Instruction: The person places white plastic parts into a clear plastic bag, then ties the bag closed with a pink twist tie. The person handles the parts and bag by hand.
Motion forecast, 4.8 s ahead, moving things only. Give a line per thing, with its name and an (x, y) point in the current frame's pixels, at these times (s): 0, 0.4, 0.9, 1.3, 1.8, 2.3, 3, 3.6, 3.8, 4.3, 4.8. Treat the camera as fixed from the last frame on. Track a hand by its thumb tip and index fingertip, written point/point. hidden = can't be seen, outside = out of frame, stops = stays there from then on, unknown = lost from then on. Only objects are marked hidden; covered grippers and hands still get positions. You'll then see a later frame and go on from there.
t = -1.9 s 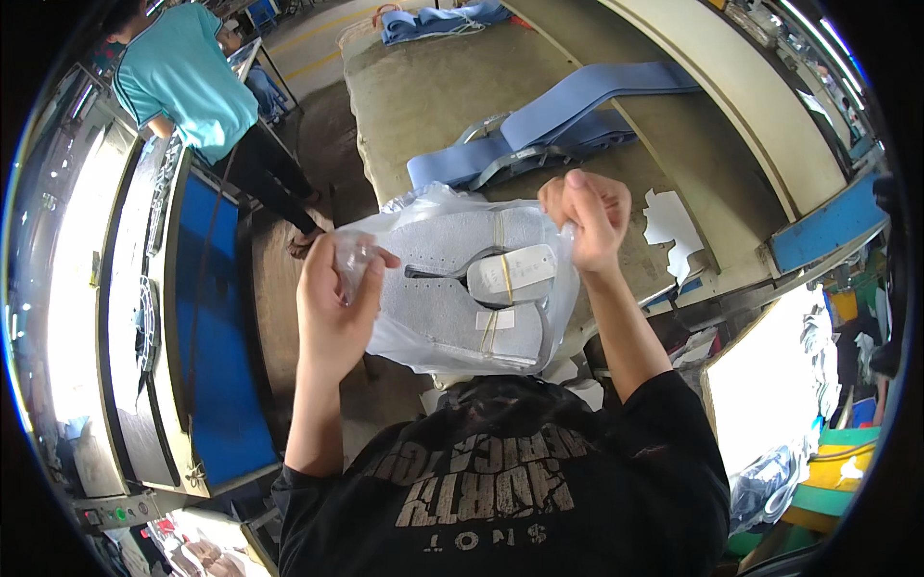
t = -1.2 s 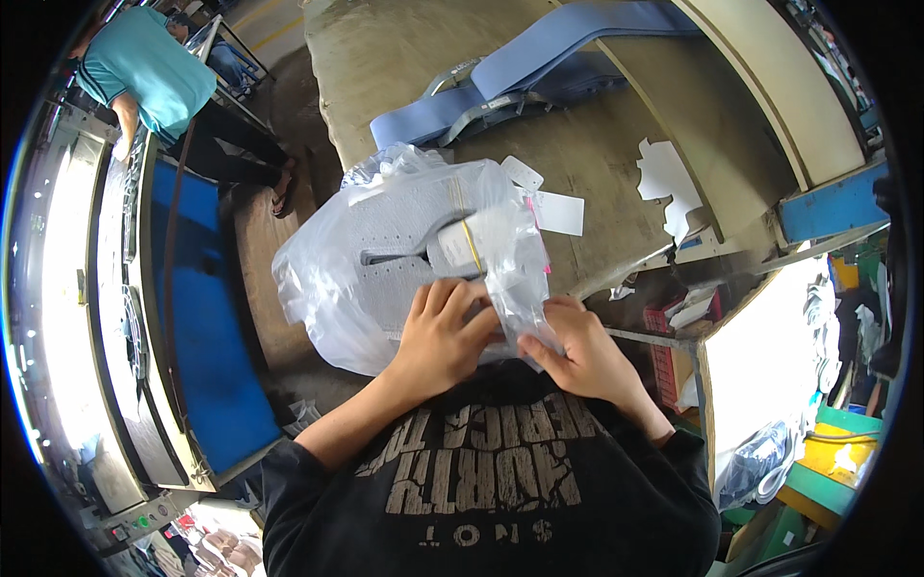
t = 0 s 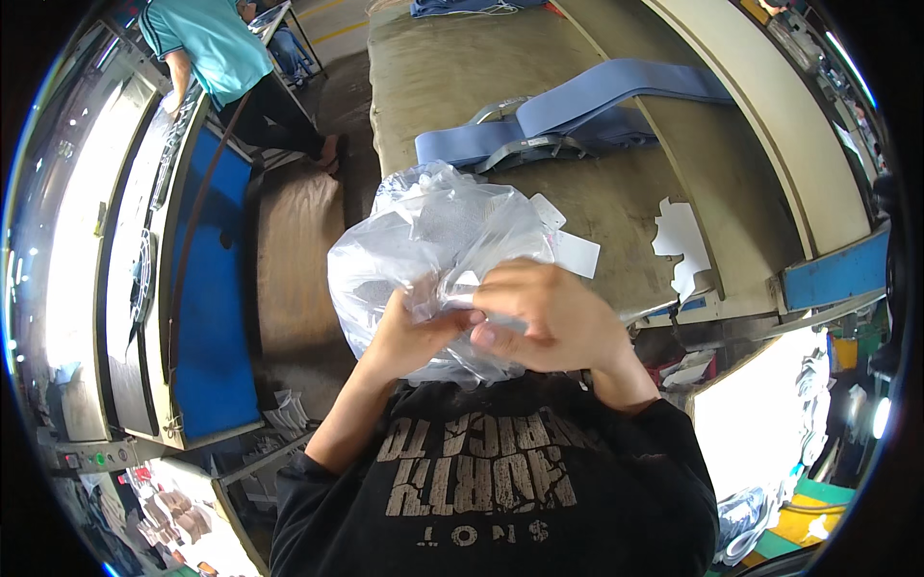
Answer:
large translucent plastic bag of white shoe parts: (437, 277) (439, 279) (432, 281) (442, 278) (418, 264) (385, 295) (387, 278) (409, 275) (416, 274) (412, 265) (431, 263)
left hand: (471, 312)/(464, 283) (437, 314)/(448, 300) (457, 365)/(447, 387) (458, 372)/(443, 385) (422, 346)/(418, 346) (370, 415)/(368, 414) (371, 396)/(376, 399) (427, 308)/(430, 295) (503, 297)/(480, 294) (454, 267)/(436, 283) (505, 311)/(481, 299)
right hand: (476, 331)/(472, 299) (462, 332)/(444, 283) (474, 381)/(490, 341) (527, 367)/(536, 353) (472, 299)/(439, 261) (376, 412)/(388, 372) (433, 346)/(454, 327) (531, 290)/(506, 273) (511, 268)/(495, 229) (490, 299)/(483, 273) (455, 299)/(457, 284)

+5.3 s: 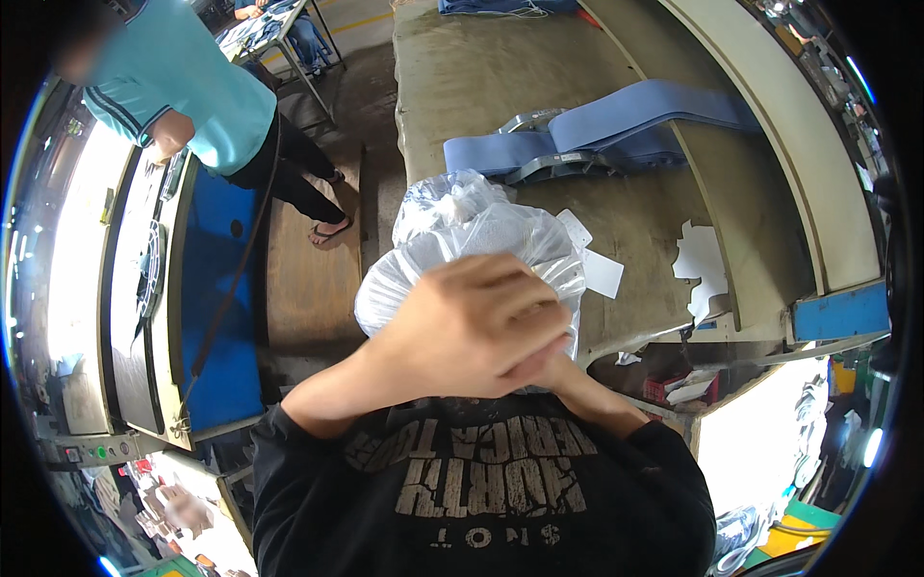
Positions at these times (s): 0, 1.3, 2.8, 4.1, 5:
large translucent plastic bag of white shoe parts: (474, 286) (473, 304) (496, 292) (516, 306) (510, 300)
left hand: (539, 345)/(540, 311) (474, 327)/(464, 310) (468, 274)/(475, 304) (479, 347)/(465, 352) (468, 349)/(484, 322)
right hand: (478, 338)/(468, 312) (505, 340)/(507, 326) (490, 317)/(492, 334) (516, 359)/(541, 370) (442, 337)/(449, 330)

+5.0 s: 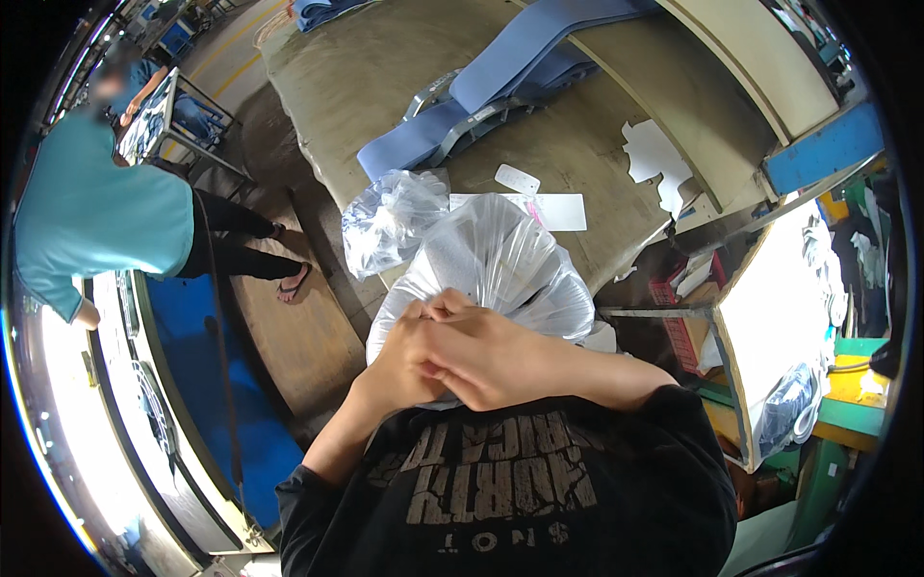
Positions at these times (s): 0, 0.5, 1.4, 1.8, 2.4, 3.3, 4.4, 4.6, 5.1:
left hand: (464, 356)/(467, 326) (497, 351)/(504, 330) (477, 333)/(473, 316) (478, 322)/(460, 314) (477, 375)/(473, 346) (475, 342)/(466, 304) (474, 347)/(476, 325) (477, 344)/(479, 323) (478, 334)/(475, 320)
right hand: (431, 365)/(433, 359) (537, 379)/(549, 351) (510, 323)/(511, 320) (491, 329)/(501, 324) (481, 320)/(475, 314) (481, 323)/(477, 317) (503, 344)/(496, 337) (501, 339)/(495, 334) (507, 328)/(497, 316)

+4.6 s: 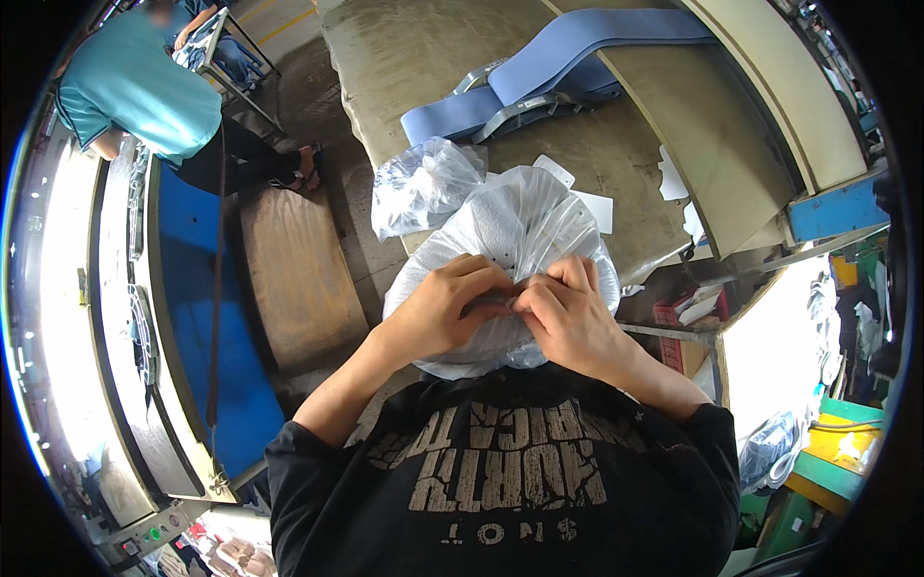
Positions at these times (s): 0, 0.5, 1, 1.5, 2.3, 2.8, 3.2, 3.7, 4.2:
left hand: (501, 313)/(507, 292) (503, 304)/(503, 289) (498, 302)/(505, 292) (511, 296)/(514, 286) (504, 310)/(510, 286) stops
right hand: (525, 313)/(521, 306) (532, 303)/(525, 290) (542, 312)/(524, 304) (539, 313)/(522, 310) (537, 319)/(533, 318) (530, 311)/(528, 286) stops

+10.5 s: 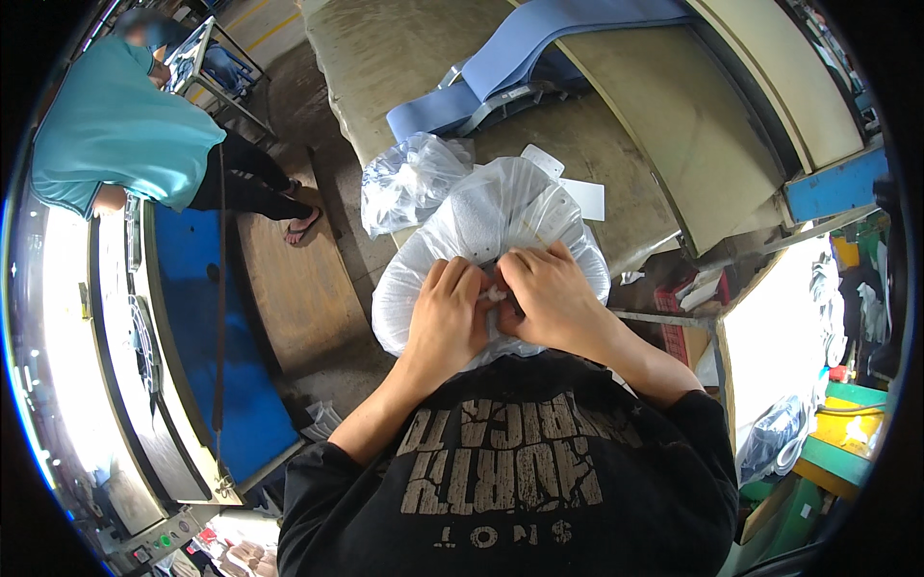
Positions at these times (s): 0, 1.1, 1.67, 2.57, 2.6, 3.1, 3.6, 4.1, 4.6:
left hand: (479, 304)/(484, 288) (488, 307)/(488, 278) (484, 302)/(482, 278) (485, 300)/(478, 285) (484, 298)/(478, 284) (482, 297)/(478, 280) (485, 299)/(482, 280) (486, 297)/(481, 279) (494, 285)/(482, 275)
right hand: (506, 308)/(509, 282) (515, 299)/(503, 272) (514, 298)/(515, 278) (506, 297)/(516, 284) (507, 296)/(516, 282) (512, 294)/(509, 273) (513, 295)/(511, 274) (509, 290)/(508, 271) (520, 289)/(507, 263)

